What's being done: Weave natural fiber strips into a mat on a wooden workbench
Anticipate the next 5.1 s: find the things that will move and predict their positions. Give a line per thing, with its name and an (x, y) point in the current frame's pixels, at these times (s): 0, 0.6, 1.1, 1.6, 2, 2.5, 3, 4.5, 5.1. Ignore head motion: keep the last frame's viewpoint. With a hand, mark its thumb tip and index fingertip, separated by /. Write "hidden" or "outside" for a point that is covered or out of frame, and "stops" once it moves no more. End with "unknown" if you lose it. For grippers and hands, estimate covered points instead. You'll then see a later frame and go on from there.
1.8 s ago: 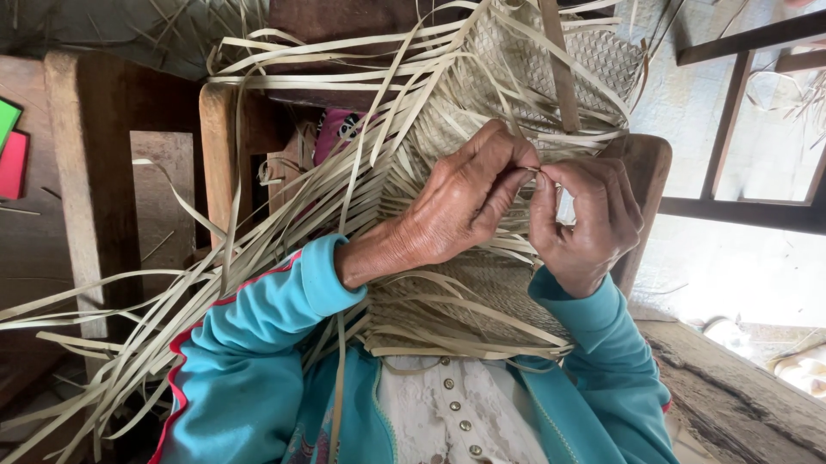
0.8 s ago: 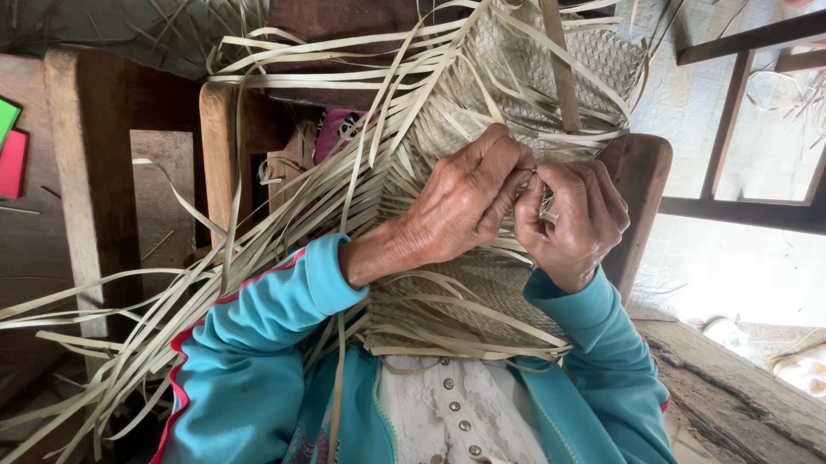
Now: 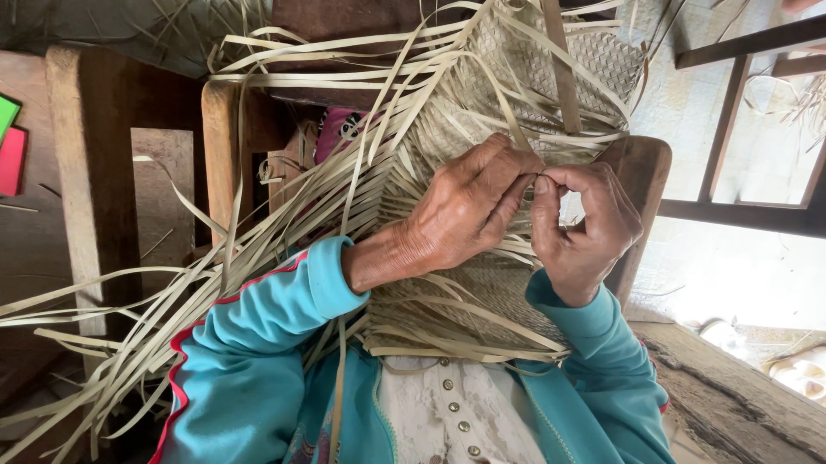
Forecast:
single pale fiber strip: (539, 173) (543, 173) (542, 172) (540, 172) (538, 171) (536, 175) (531, 182) (545, 156) (554, 208)
left hand: (530, 176)/(544, 165) (530, 180)/(545, 172) (531, 180)/(542, 176) (523, 176)/(537, 175) (525, 174)/(534, 171) (523, 178)/(527, 180) (518, 170)/(524, 169) (529, 157)/(538, 156) (532, 197)/(555, 196)
right hand: (546, 169)/(545, 176) (552, 170)/(550, 177) (549, 169)/(548, 175) (546, 167)/(546, 173) (544, 167)/(547, 175) (547, 172)/(544, 178) (549, 173)/(547, 180) (591, 156)/(564, 155) (569, 206)/(575, 196)

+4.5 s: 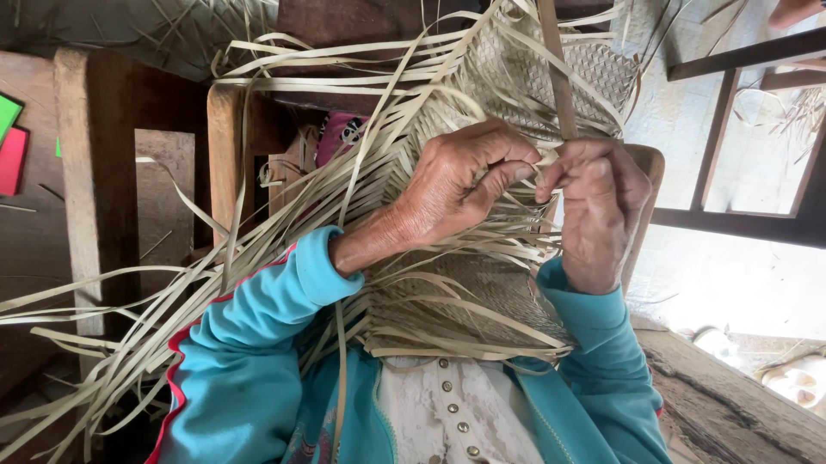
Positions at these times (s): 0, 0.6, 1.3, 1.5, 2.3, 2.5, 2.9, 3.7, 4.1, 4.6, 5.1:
single pale fiber strip: (545, 160) (554, 209) outside outside hidden hidden hidden (533, 329) (571, 288) (608, 259) (578, 187)
left hand: (529, 160)/(538, 160) (532, 199)/(555, 198) unknown
right hand: (589, 161)/(563, 160) (568, 208)/(574, 198) outside (820, 153)/outside unknown

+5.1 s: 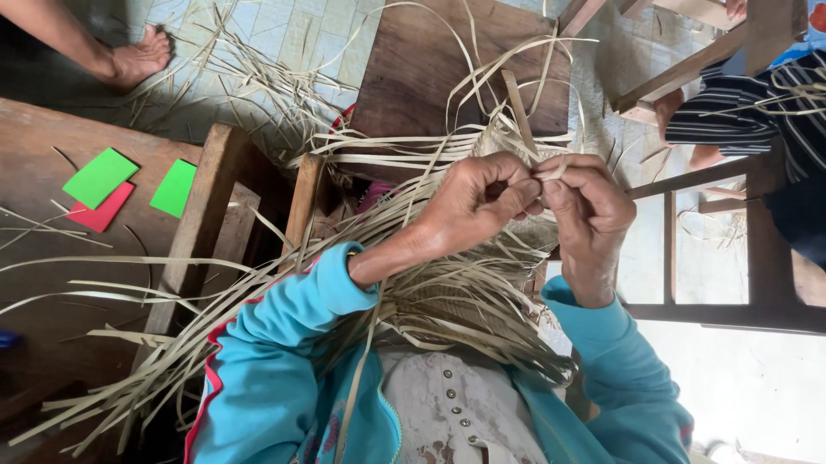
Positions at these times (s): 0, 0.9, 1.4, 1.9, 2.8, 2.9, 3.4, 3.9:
single pale fiber strip: (550, 174) (570, 169) (571, 154) (582, 154) (598, 159) (598, 157) (605, 179) (618, 163)
left hand: (539, 189)/(534, 208) (537, 187)/(527, 201) (526, 179)/(520, 198) (519, 185)/(501, 205) (520, 208)/(511, 219) (519, 207)/(512, 218) (523, 198)/(516, 209) (511, 203)/(490, 215)
right hand: (549, 177)/(542, 183) (589, 162)/(576, 164) (567, 152)/(555, 157) (592, 142)/(577, 164) (586, 159)/(575, 166) (588, 157)/(576, 165) (551, 170)/(544, 175) (599, 157)/(579, 167)

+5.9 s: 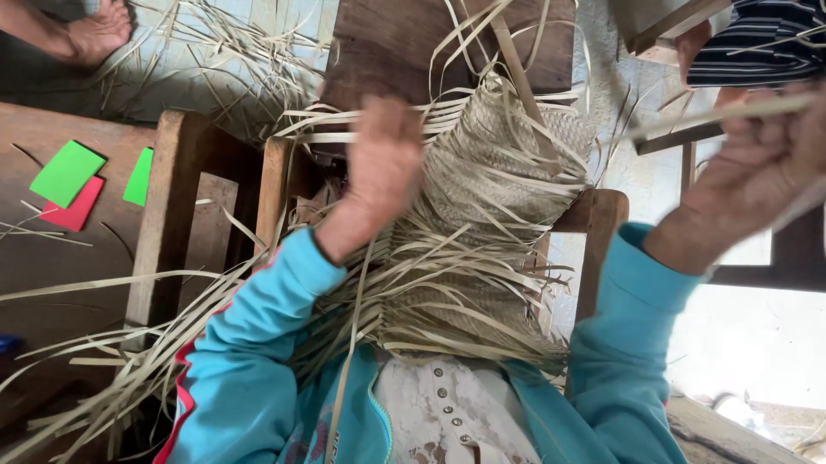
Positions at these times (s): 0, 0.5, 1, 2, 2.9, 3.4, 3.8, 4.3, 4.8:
partly woven fiber mat: (475, 226) (475, 226) (475, 221) (483, 213) (473, 207) (471, 216) (470, 218) (472, 221) (472, 214)
flat wooden stick: (524, 90) (524, 90) (524, 56) (525, 30) outside stops
left hand: (391, 130)/(411, 113) (486, 73)/(472, 79) (470, 93)/(462, 94) (477, 86)/(468, 90) (460, 89)/(458, 91) (454, 97)/(459, 91) (456, 94)/(462, 90) (465, 88)/(465, 89) (454, 107)/(465, 93)
right hand: (804, 106)/(803, 90) (536, 68)/(534, 59) (540, 104)/(547, 83) (571, 65)/(558, 63) (496, 84)/(495, 55) (479, 76)/(470, 66) (478, 90)/(473, 96) (485, 98)/(490, 99) (504, 52)/(498, 62)

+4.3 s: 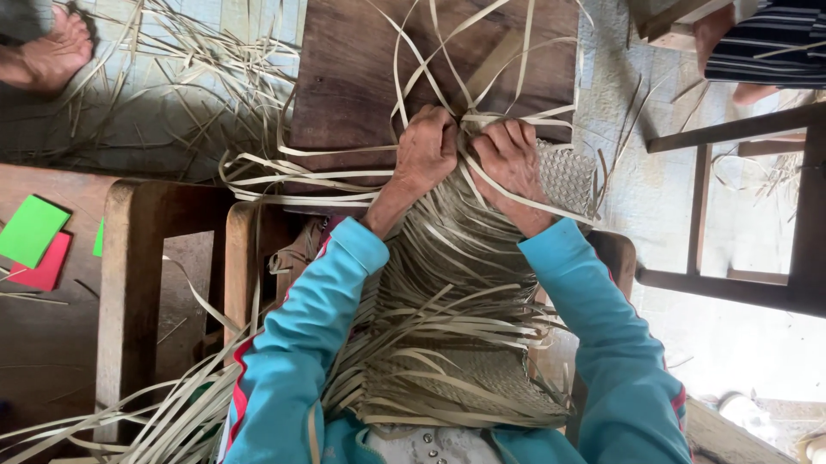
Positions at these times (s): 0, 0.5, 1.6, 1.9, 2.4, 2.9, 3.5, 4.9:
left hand: (450, 127)/(450, 128) (438, 152)/(449, 139) (458, 136)/(457, 124) (463, 133)/(463, 125) (460, 133)/(460, 125) (460, 130)/(457, 125) (468, 120)/(464, 124) (469, 129)/(456, 134)
right hand: (471, 148)/(476, 149) (489, 106)/(482, 116) (478, 133)/(482, 135) (494, 127)/(492, 130) (514, 87)/(516, 101) (479, 132)/(482, 116) (486, 152)/(484, 151) (493, 75)/(490, 77)

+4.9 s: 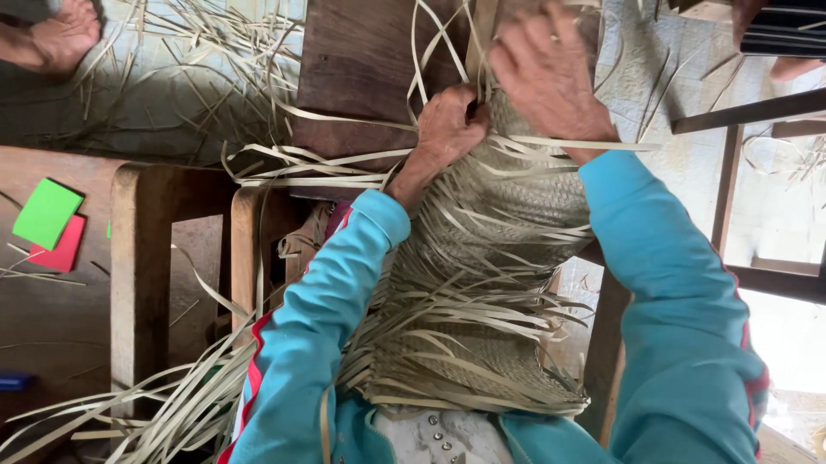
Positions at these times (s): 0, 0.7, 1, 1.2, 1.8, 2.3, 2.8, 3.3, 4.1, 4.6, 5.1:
flat wooden stick: (478, 45) (478, 45) (478, 45) (478, 45) (478, 45) (453, 45) (431, 45) (411, 45) (424, 39) (86, 240) (101, 274)
left hand: (482, 109)/(469, 115) (489, 106)/(478, 112) (495, 113)/(485, 107) (487, 107)/(481, 99) (480, 97)/(481, 88) (470, 61)/(476, 14) unknown
right hand: (509, 51)/(505, 53) (513, 124)/(518, 116) (497, 131)/(505, 109) (485, 140)/(510, 95) (480, 130)/(511, 108) (475, 141)/(504, 103) (474, 139)/(503, 106) (488, 139)/(509, 121) (516, 151)/(514, 138) (517, 152)/(508, 137) (514, 153)/(503, 136)

